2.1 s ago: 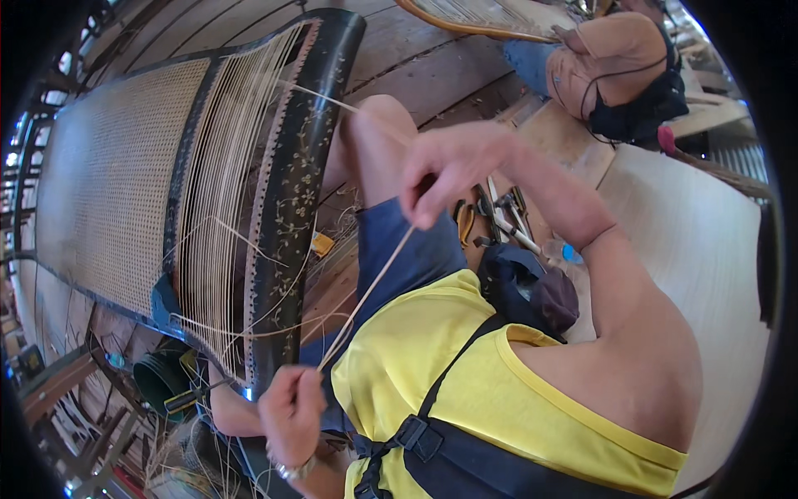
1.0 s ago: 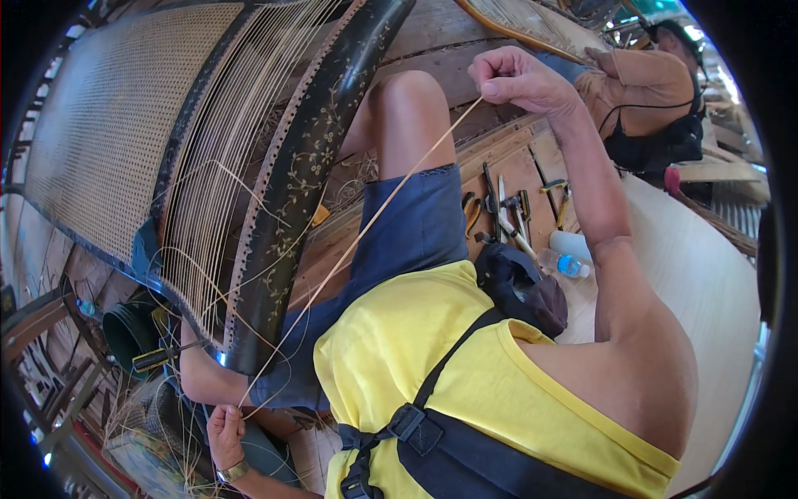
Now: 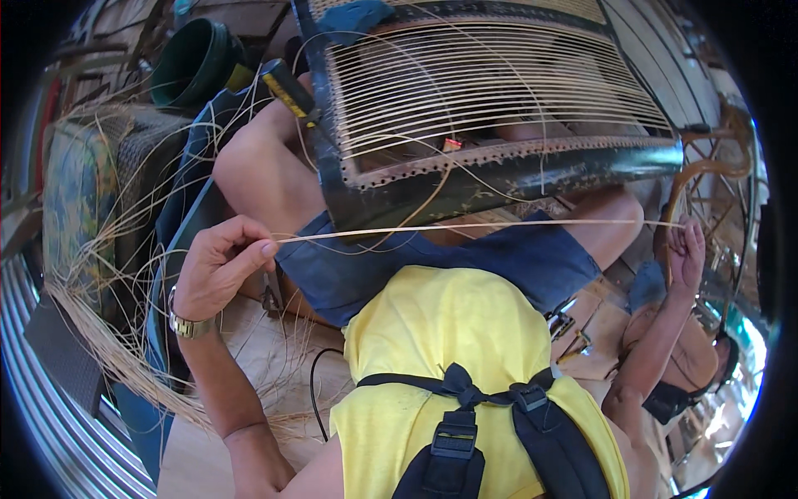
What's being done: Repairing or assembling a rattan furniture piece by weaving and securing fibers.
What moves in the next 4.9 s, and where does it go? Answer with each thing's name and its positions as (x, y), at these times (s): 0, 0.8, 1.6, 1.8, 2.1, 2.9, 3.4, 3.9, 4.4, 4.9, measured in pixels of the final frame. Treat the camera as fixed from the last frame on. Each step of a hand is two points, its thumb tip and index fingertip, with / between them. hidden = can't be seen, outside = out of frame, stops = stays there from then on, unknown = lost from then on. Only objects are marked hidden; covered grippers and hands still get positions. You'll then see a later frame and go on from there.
long rattan strand: (468, 226) (489, 208) (471, 199) (491, 200) (550, 216) (548, 223) (542, 221) (475, 221) (610, 261) (566, 252)
left hand: (270, 244)/(269, 246) (226, 208)/(225, 204) (190, 208)/(186, 199) (215, 194)/(213, 193) (223, 205)/(221, 218) (234, 196)/(226, 210) (230, 201)/(222, 214) (89, 260)/(91, 254) (597, 257)/(610, 219) (560, 250)/(551, 252)
right hand: (687, 225)/(685, 232) (700, 251)/(701, 250) (660, 226)/(669, 233) (661, 239)/(669, 246) (668, 240)/(676, 249) (671, 255)/(676, 264) (670, 250)/(675, 259) (633, 235)/(640, 246) (629, 272)/(636, 275) (606, 299)/(603, 306)

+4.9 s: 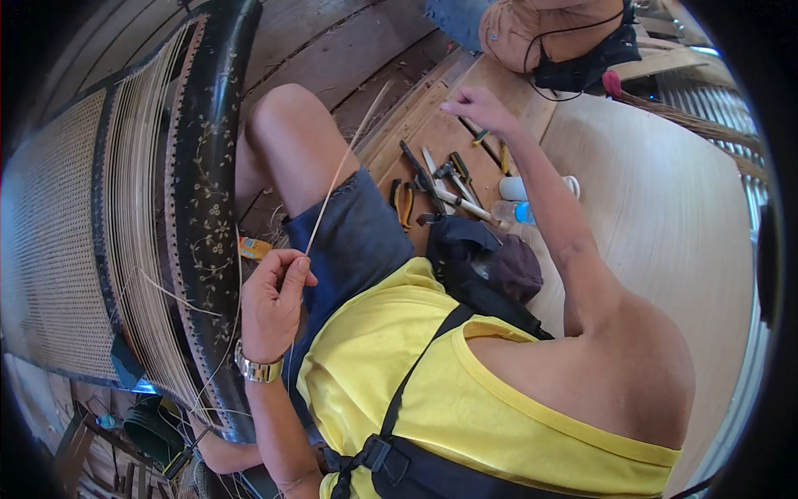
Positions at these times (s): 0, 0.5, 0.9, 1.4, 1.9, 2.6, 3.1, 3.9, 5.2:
long rattan strand: (312, 240) (309, 252) (315, 254) (302, 265) (284, 257) (265, 295) (245, 321) outside (225, 444)
yellow and green handled nippers: (496, 143) (496, 143) (496, 143) (509, 130) (427, 135) (443, 112) hidden hidden hidden
blue cloth: (126, 362) (126, 362) (126, 362) (126, 362) (126, 362) (126, 362) (126, 362) (126, 362) (96, 372)
left hand: (301, 261)/(307, 264) (292, 279)/(297, 281) (293, 283)/(297, 285) (301, 291)/(303, 292) (292, 281)/(298, 282) (285, 303)/(291, 303) (277, 312)/(284, 310) (139, 485)/(134, 479) (82, 368)/(90, 357)
right hand: (445, 108)/(455, 111) (461, 158)/(465, 158) (468, 179)/(480, 168) (483, 126)/(502, 136) (443, 150)/(414, 149) (429, 111)/(438, 103) (464, 103)/(469, 101) (110, 370)/(117, 369) (97, 352)/(102, 347)

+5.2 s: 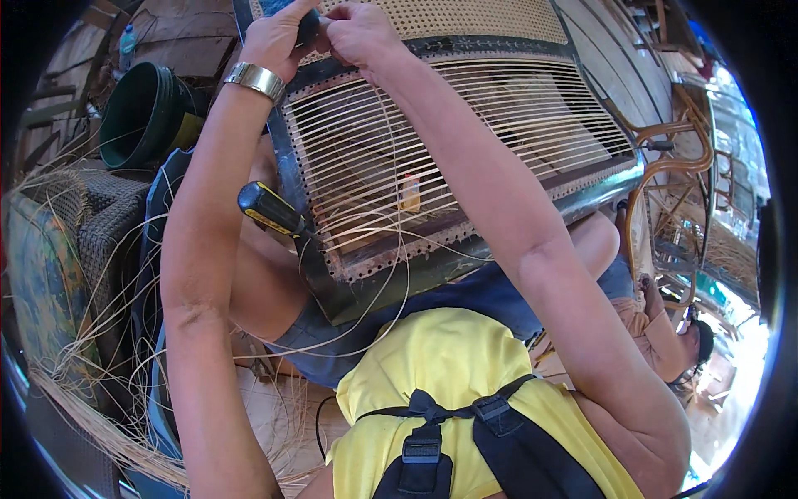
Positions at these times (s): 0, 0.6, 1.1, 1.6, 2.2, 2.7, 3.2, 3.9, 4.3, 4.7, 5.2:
long rattan strand: (397, 312) (424, 307) (433, 307) (508, 362) (464, 407) (464, 407) (464, 407) (464, 407) (464, 407) (479, 296) (560, 360)
shorter rattan strand: hidden hidden hidden hidden hidden hidden hidden (499, 218) (555, 268) (553, 290) (664, 213)
blue cloth: (294, 15) (320, 33) (336, 46) stops
left hand: outside/(315, 6) (331, 17)/(302, 20) (364, 397)/(334, 299) (400, 374)/(387, 353) (372, 337)/(342, 306) (87, 355)/(90, 285) (58, 327)/(55, 303) (481, 324)/(463, 256) (530, 273)/(518, 271) (575, 291)/(568, 287) (683, 245)/(683, 236)
right hand: (316, 18)/(316, 27) (622, 199)/(613, 198) (620, 274)/(617, 271) (535, 230)/(549, 207) (288, 132)/(288, 125) (421, 187)/(423, 178) (550, 202)/(548, 200) (632, 263)/(629, 261) (616, 298)/(616, 297) (550, 292)/(537, 296) (604, 293)/(603, 289)

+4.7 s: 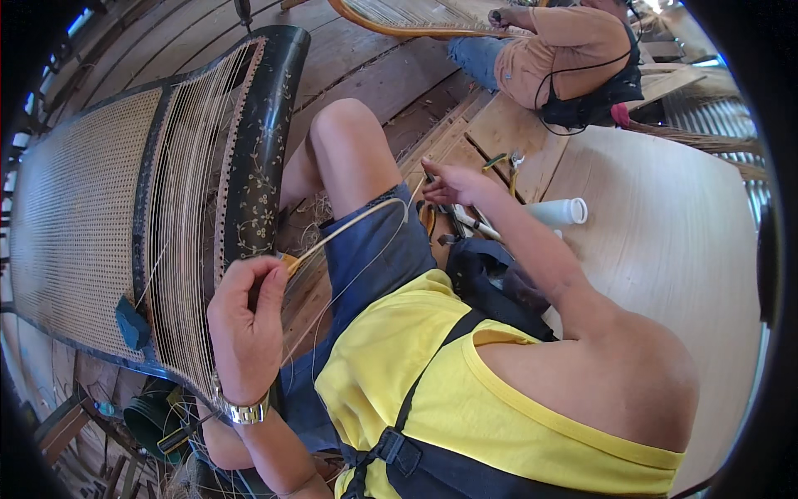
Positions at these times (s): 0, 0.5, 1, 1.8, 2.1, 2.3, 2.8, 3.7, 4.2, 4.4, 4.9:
long rattan strand: (355, 277) (423, 263) (407, 251) (391, 278) (399, 232) (281, 215) (277, 224) (379, 263) (276, 225) (315, 234) (310, 281)
shorter rattan strand: (330, 237) (250, 53) (188, 48) (273, 171) stops
white-handled knife: (478, 226) (478, 226) (478, 226) (478, 226) (478, 226) (478, 226) (478, 226) (478, 226) (478, 226) (470, 219) (450, 186)
left hand: (276, 269)/(277, 270) (228, 67)/(226, 59) (186, 48)/(187, 43) (126, 181)/(115, 160) (251, 221)/(241, 195) (222, 238)/(210, 221) (193, 262)/(196, 257) (312, 189)/(326, 176) (178, 210)/(183, 186) (233, 207)/(245, 204) (306, 239)/(313, 243)
right hand: (422, 166)/(423, 180) (428, 110)/(423, 111) (338, 97)/(324, 99) (366, 90)/(353, 96) (310, 193)/(303, 214) (285, 226)/(283, 242) (275, 239)/(276, 251) (358, 198)/(357, 198) (475, 215)/(479, 208) (472, 230)/(475, 220) (442, 166)/(435, 172)

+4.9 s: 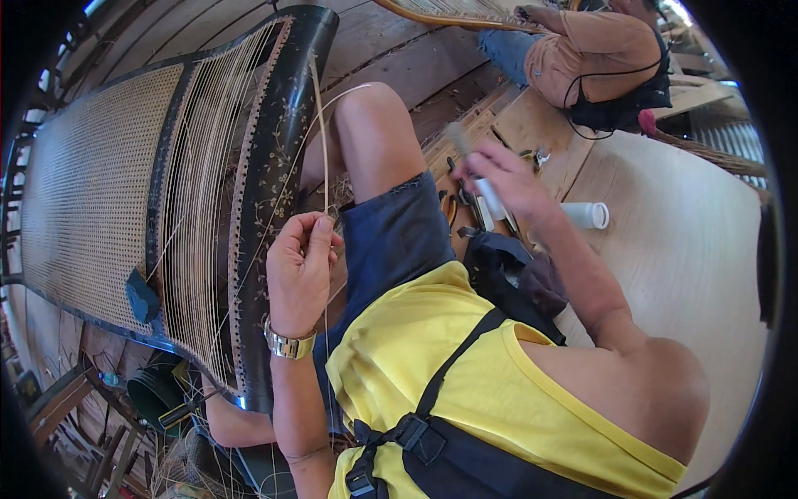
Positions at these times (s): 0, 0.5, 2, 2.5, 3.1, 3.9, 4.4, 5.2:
long rattan strand: (327, 262) (347, 225) (300, 300) (310, 272) (361, 262) (353, 285) (399, 319) (395, 269)
shorter rattan strand: (294, 168) (294, 168) (294, 168) (294, 168) (294, 168) (294, 168) (294, 168) (251, 229)
white-handled knife: (480, 178) (354, 215) (535, 103) (492, 222) stops
left hand: (328, 220)/(334, 224) (342, 236)/(338, 239) (296, 330)/(300, 334) (307, 293)/(316, 297) (305, 269)/(284, 253) (254, 451)/(250, 449) (301, 440)/(306, 437) (217, 337)/(216, 321)
right hand: (470, 157)/(463, 162) (358, 212)/(348, 217) (524, 70)/(517, 76) (472, 181)/(470, 181) (304, 208)/(303, 218) (328, 9)/(332, 8) (413, 125)/(408, 134) (426, 122)/(427, 123)

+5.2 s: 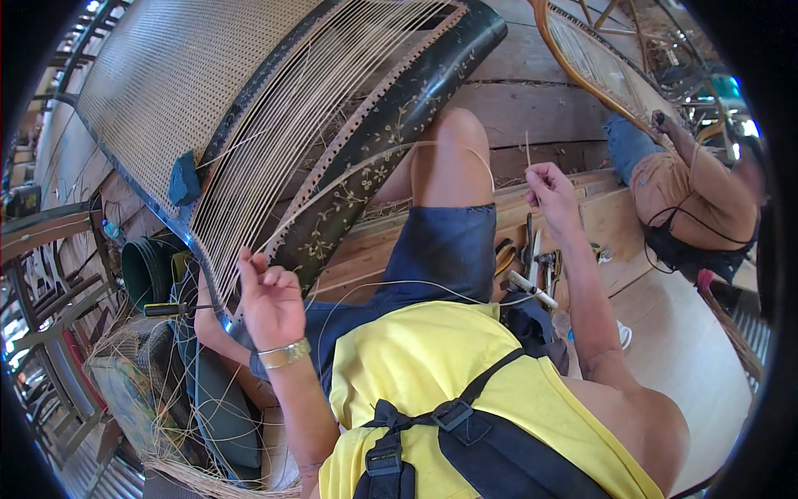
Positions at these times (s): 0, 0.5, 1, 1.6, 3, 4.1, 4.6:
long rattan strand: (430, 284) (484, 296) (522, 298) (511, 297) (511, 295) (501, 292) (510, 292)
shorter rattan strand: (330, 187) (381, 210) (408, 220) (406, 231) (364, 238) (370, 235) (373, 237)
left hand: (240, 263)/(247, 248) (460, 174)/(470, 171) (506, 188)/(512, 190) (539, 242)/(535, 245) (502, 215)/(508, 214) (495, 212)/(500, 209) (506, 225)/(507, 214)
right hand: (529, 173)/(528, 174) (573, 177)/(570, 177) (552, 194)/(549, 197) (537, 195)/(536, 194) (517, 228)/(512, 232) (505, 232)/(503, 224) (513, 223)/(508, 228)

